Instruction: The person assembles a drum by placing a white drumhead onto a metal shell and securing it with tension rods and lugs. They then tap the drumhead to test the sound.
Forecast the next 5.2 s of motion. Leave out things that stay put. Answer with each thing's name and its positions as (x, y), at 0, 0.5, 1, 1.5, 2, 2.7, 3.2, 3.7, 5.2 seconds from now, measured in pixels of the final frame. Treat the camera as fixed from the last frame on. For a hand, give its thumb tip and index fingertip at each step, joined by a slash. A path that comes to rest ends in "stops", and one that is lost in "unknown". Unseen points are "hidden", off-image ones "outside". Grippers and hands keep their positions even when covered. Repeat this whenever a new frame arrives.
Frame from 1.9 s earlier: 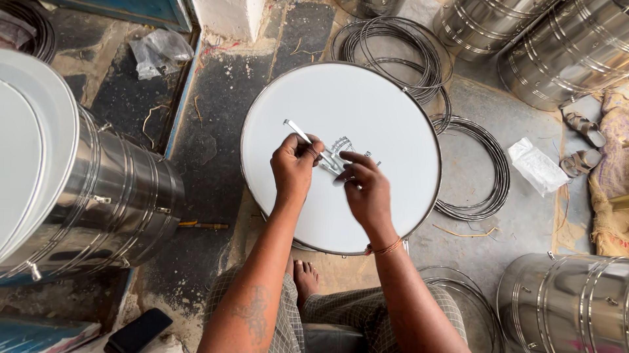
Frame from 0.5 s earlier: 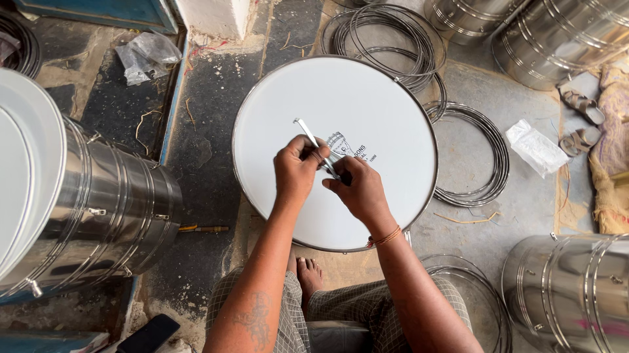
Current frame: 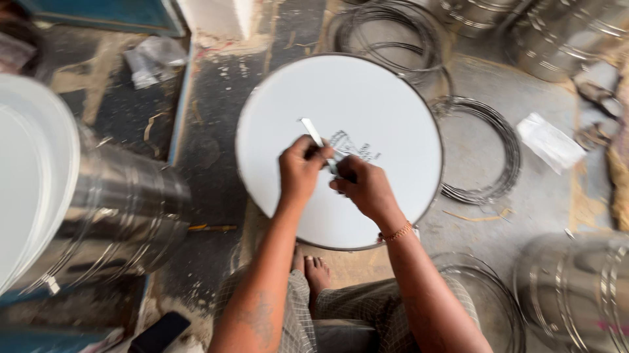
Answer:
hooked metal tension rod: (319, 144) (337, 136) (336, 135) (334, 136) (407, 129) (423, 195) (408, 197) (421, 192) (402, 203)
left hand: (332, 149)/(328, 149) (346, 140)/(340, 139) (344, 136)/(342, 138) (342, 141)/(340, 139) (376, 158)/(376, 153) (408, 136)/(399, 130) (408, 141)/(403, 137) (427, 197)/(420, 188) (422, 193)/(415, 189)
right hand: (330, 184)/(341, 175) (339, 176)/(357, 166) (343, 176)/(359, 165) (355, 155)/(360, 153) (391, 142)/(400, 144) (420, 198)/(427, 198) (404, 204)/(410, 201) (411, 219)/(408, 216) (386, 210)/(393, 201)

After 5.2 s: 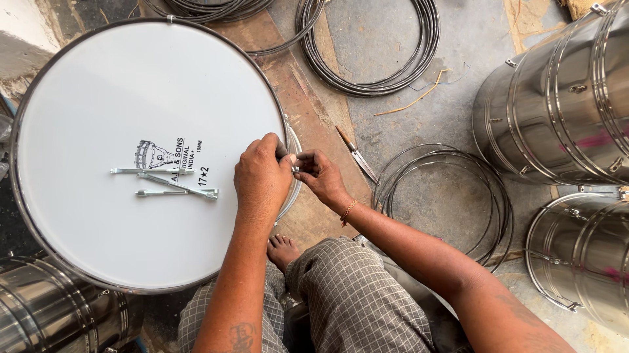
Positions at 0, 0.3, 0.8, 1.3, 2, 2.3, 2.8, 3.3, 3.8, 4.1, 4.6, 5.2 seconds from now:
hooked metal tension rod: (295, 170) (295, 169) (294, 170) (294, 167) (294, 175) (294, 175) (291, 175) (297, 170) (297, 167) (290, 173) (274, 184) (274, 184)
left hand: (293, 159)/(280, 160) (293, 159)/(280, 160) (291, 159)/(279, 160) (291, 159)/(279, 161) (290, 159)/(275, 159) (290, 159)/(275, 159) (290, 156)/(274, 156) (290, 157)/(275, 158) (291, 158)/(275, 158) (291, 158)/(276, 156) (166, 140)/(166, 148) (140, 184)/(148, 178)
right hand: (295, 175)/(299, 160) (292, 177)/(297, 158) (293, 175)/(293, 155) (297, 175)/(294, 154) (312, 159)/(314, 136) (307, 155)/(301, 138) (308, 169)/(312, 151) (297, 176)/(303, 160) (298, 170)/(299, 162) (300, 167)/(306, 161) (247, 154)/(237, 144) (170, 194)/(175, 186)

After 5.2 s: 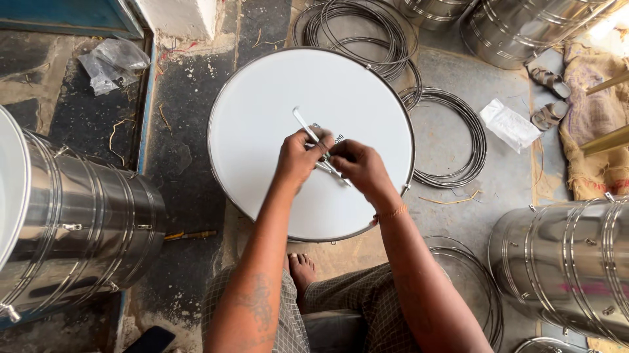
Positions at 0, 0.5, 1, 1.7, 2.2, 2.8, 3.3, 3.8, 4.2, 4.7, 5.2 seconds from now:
steel drum with white drumhead: (311, 144) (311, 144) (311, 144) (311, 144) (311, 144) (311, 144) (311, 144) (314, 133) (307, 133) (306, 121) (296, 116)
hooked metal tension rod: (313, 135) (299, 133) (289, 129) (309, 137) (306, 139) (304, 140) (364, 116) (412, 176) (407, 182) (436, 129) (455, 144)
left hand: (334, 137)/(331, 137) (319, 131)/(312, 136) (313, 130)/(306, 136) (332, 139)/(321, 144) (329, 144)/(317, 150) (328, 140)/(318, 147) (274, 112)/(264, 115) (221, 158)/(223, 151) (211, 149)/(220, 147) (218, 183)/(219, 182) (306, 149)/(306, 142)
right hand: (332, 156)/(332, 153) (330, 166)/(331, 151) (343, 162)/(330, 148) (321, 169)/(332, 158) (320, 172)/(331, 163) (321, 178)/(336, 165) (354, 141)/(350, 138) (402, 184)/(399, 190) (398, 188)/(393, 194) (423, 131)/(422, 134) (453, 144)/(453, 151)

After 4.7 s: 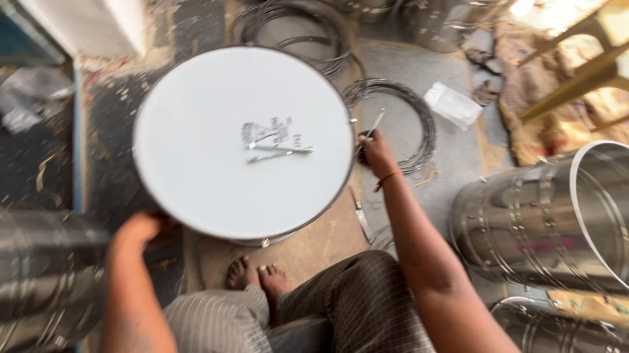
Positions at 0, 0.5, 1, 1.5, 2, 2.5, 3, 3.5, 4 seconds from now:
steel drum with white drumhead: (244, 143) (226, 142) stops
hooked metal tension rod: (372, 129) (391, 141) (336, 193) (328, 202) (326, 199) hidden hidden hidden hidden
left hand: (164, 222)/(166, 220) (237, 177)/(236, 170) (306, 152)/(305, 150) (316, 169)/(312, 170) (329, 196)/(318, 189) stops
right hand: (359, 134)/(359, 137) (384, 144)/(386, 150) (330, 197)/(338, 198) (321, 211)/(329, 202) (328, 215)/(330, 211) (317, 218)/(320, 211) (311, 213)/(313, 204) (312, 213)/(317, 199) (310, 211)/(319, 200)

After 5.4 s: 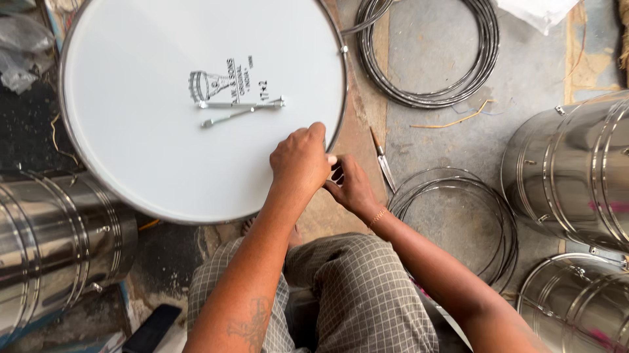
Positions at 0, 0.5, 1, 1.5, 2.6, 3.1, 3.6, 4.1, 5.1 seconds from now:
hooked metal tension rod: hidden hidden hidden (325, 166) (304, 183) stops
hooked metal tension rod: (240, 105) (240, 105) (240, 105) (240, 105) (197, 116) (190, 120) (201, 123) (213, 120) (218, 135)
left hand: (335, 157)/(315, 147) (332, 157)/(316, 149) (332, 156)/(318, 148) (332, 154)/(310, 148) (208, 125)/(205, 130) (202, 127)/(200, 137) (207, 130)/(203, 140) (218, 135)/(210, 145) (230, 139)/(220, 146)
right hand: (323, 183)/(335, 165) (330, 167)/(331, 160) (331, 170)/(330, 163) (343, 171)/(346, 167) (226, 162)/(230, 136) (238, 161)/(218, 143) (235, 154)/(229, 137) (227, 163)/(235, 149) (206, 145)/(218, 134)

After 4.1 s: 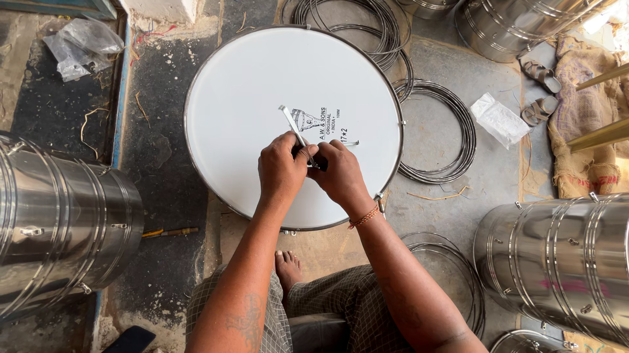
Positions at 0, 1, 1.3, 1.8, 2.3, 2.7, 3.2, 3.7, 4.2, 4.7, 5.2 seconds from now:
steel drum with white drumhead: (293, 127) (293, 127) (293, 127) (293, 127) (294, 122) (293, 119) (295, 124) (296, 115) stops
hooked metal tension rod: (299, 135) (310, 146) (363, 136) (426, 147) (402, 176) (408, 160) (403, 77) (403, 181) (400, 186) (401, 176) (368, 185)
left hand: (314, 145)/(302, 152) (312, 153)/(301, 156) (340, 174)/(345, 163) (406, 351)/(419, 340) (179, 113)/(177, 116) (186, 134)/(181, 136) (234, 205)/(236, 213) (317, 213)/(307, 198) (402, 205)/(386, 195) (396, 189)/(391, 184) (368, 149)/(361, 144)
right hand: (305, 171)/(317, 161) (315, 149)/(318, 144) (377, 117)/(369, 128) (429, 134)/(425, 142) (394, 160)/(403, 175) (397, 141)/(404, 153) (394, 70)/(409, 70) (403, 173)/(401, 170) (411, 179)/(409, 185) (414, 180)/(408, 178) (377, 186)/(379, 181)

